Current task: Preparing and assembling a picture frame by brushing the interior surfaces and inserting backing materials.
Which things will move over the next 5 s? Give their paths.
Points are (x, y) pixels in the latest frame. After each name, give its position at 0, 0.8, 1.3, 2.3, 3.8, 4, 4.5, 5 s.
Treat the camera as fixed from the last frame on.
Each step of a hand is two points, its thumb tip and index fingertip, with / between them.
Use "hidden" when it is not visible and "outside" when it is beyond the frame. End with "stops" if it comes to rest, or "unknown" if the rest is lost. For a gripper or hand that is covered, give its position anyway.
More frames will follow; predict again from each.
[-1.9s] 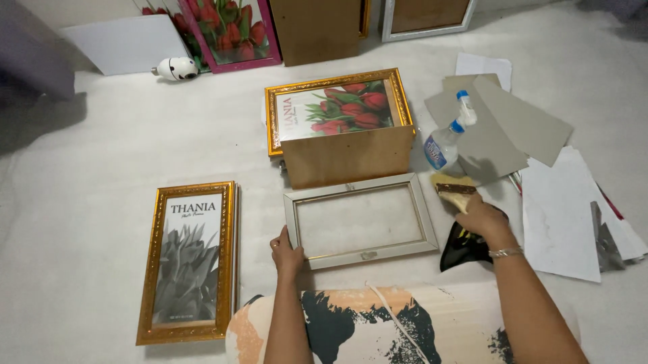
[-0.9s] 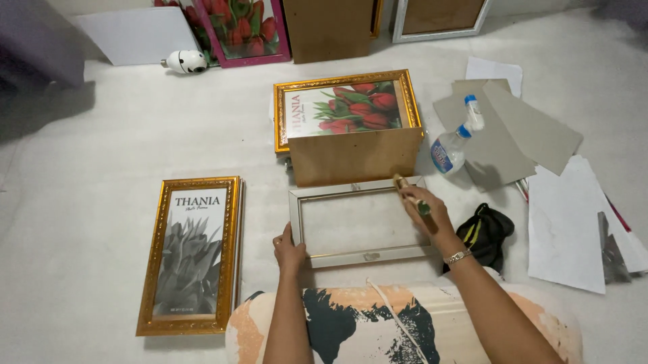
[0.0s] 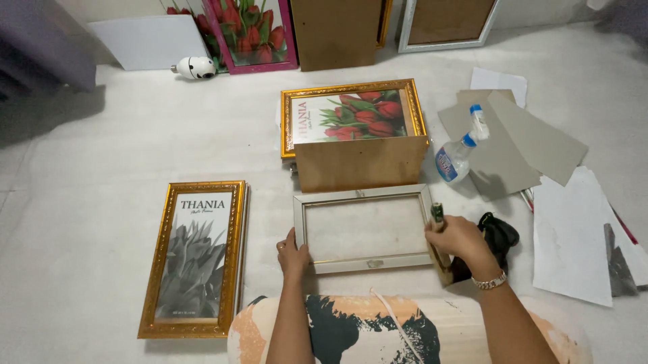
wide paintbrush with green-tipped wooden handle: (438, 243) (440, 246) (340, 246) (322, 236) (420, 210) (431, 178) (395, 203) (361, 229)
left hand: (304, 248)/(294, 230) (303, 238)/(295, 231) (267, 234)/(288, 233) (262, 239)/(291, 234) (268, 235)/(295, 234) stops
right hand: (424, 235)/(436, 232) (432, 245)/(438, 239) (333, 252)/(335, 244) (317, 227)/(325, 228) (417, 205)/(416, 201) (427, 184)/(428, 175) (389, 198)/(396, 195) (359, 224)/(355, 218)

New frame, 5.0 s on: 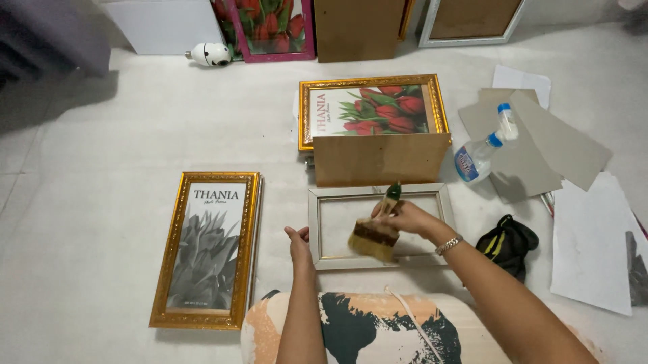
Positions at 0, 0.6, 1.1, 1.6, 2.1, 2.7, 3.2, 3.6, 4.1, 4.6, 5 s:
wide paintbrush with green-tipped wooden handle: (379, 226) (357, 228) (341, 235) (341, 210) (333, 180) (336, 204) (336, 211) (426, 199) (370, 203) (338, 235) (367, 240)
right hand: (378, 221)/(373, 214) (353, 229)/(348, 220) (337, 232)/(335, 224) (333, 212)/(335, 200) (334, 189)/(332, 179) (333, 196)/(341, 206) (347, 220)/(337, 213) (441, 213)/(430, 196) (369, 196)/(375, 190) (338, 232)/(345, 231) (360, 240)/(361, 238)

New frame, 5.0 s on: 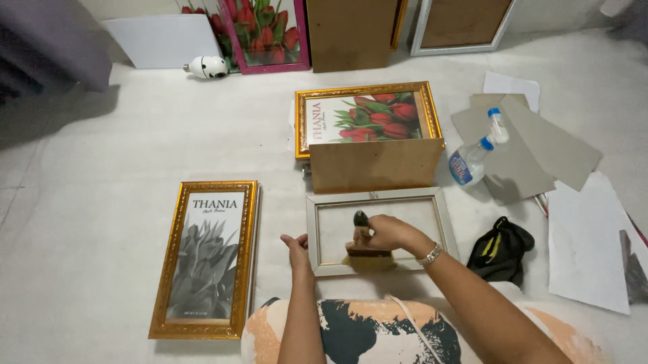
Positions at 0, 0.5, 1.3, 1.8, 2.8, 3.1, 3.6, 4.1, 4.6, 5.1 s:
wide paintbrush with green-tipped wooden handle: (367, 246) (453, 223) (447, 219) (338, 208) (342, 222) (382, 221) (376, 226) (406, 235) (374, 240) (359, 243)
right hand: (360, 246)/(361, 245) (457, 233)/(461, 220) (434, 219)/(445, 214) (335, 206)/(345, 199) (344, 221)/(354, 217) (390, 221)/(398, 216) (379, 229)/(382, 225) (413, 238)/(412, 225) (374, 242)/(376, 231) (364, 248)/(362, 235)

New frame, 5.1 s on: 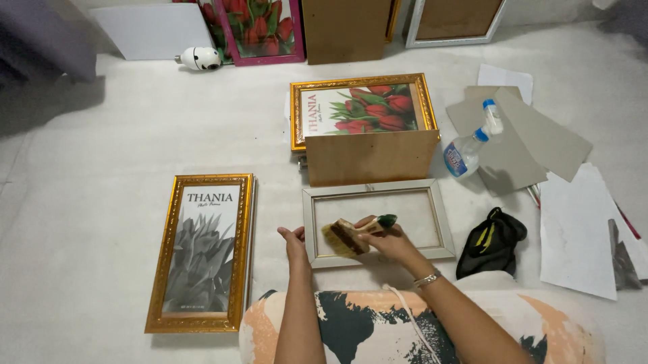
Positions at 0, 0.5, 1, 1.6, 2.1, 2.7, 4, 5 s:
wide paintbrush with green-tipped wooden handle: (354, 235) (460, 207) (434, 199) (405, 209) (366, 227) (344, 216) (325, 199) (455, 190)
right hand: (359, 239)/(357, 226) (465, 219)/(461, 206) (432, 198)/(437, 190) (404, 206)/(407, 200) (366, 226)/(362, 216) (339, 218)/(339, 208) (319, 200)/(330, 198) (451, 192)/(459, 193)

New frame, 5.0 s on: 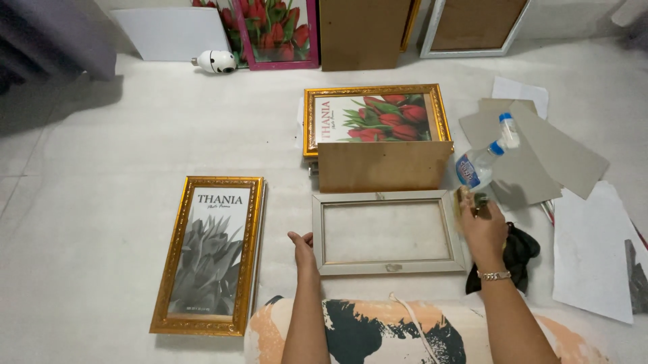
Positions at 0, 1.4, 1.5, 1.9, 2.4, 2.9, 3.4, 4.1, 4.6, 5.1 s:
wide paintbrush with green-tipped wooden handle: (469, 204) (470, 234) (465, 230) (350, 248) (377, 246) (444, 233) (347, 229) (425, 207) (385, 215) (390, 222)
right hand: (465, 206)/(473, 207) (461, 240)/(462, 231) (460, 239)/(464, 230) (346, 258)/(349, 246) (371, 248)/(374, 244) (437, 235)/(440, 227) (346, 224)/(350, 219) (431, 210)/(432, 198) (386, 216)/(394, 211) (387, 223)/(390, 221)

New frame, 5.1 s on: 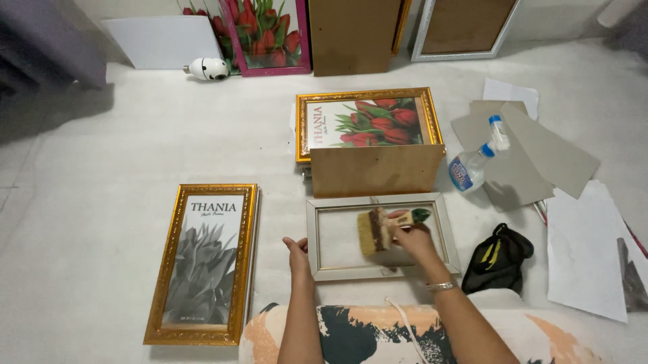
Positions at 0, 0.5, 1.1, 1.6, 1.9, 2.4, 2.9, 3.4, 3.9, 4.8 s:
wide paintbrush with green-tipped wooden handle: (386, 226) (403, 232) (394, 247) (421, 242) (337, 255) (388, 250) (462, 247) (435, 206) (433, 189) (367, 231)
right hand: (382, 227)/(385, 226) (402, 234)/(401, 223) (397, 246)/(397, 239) (418, 245)/(418, 237) (340, 254)/(340, 244) (385, 253)/(385, 243) (461, 244)/(455, 232) (438, 207)/(440, 196) (430, 197)/(428, 185) (369, 231)/(365, 218)

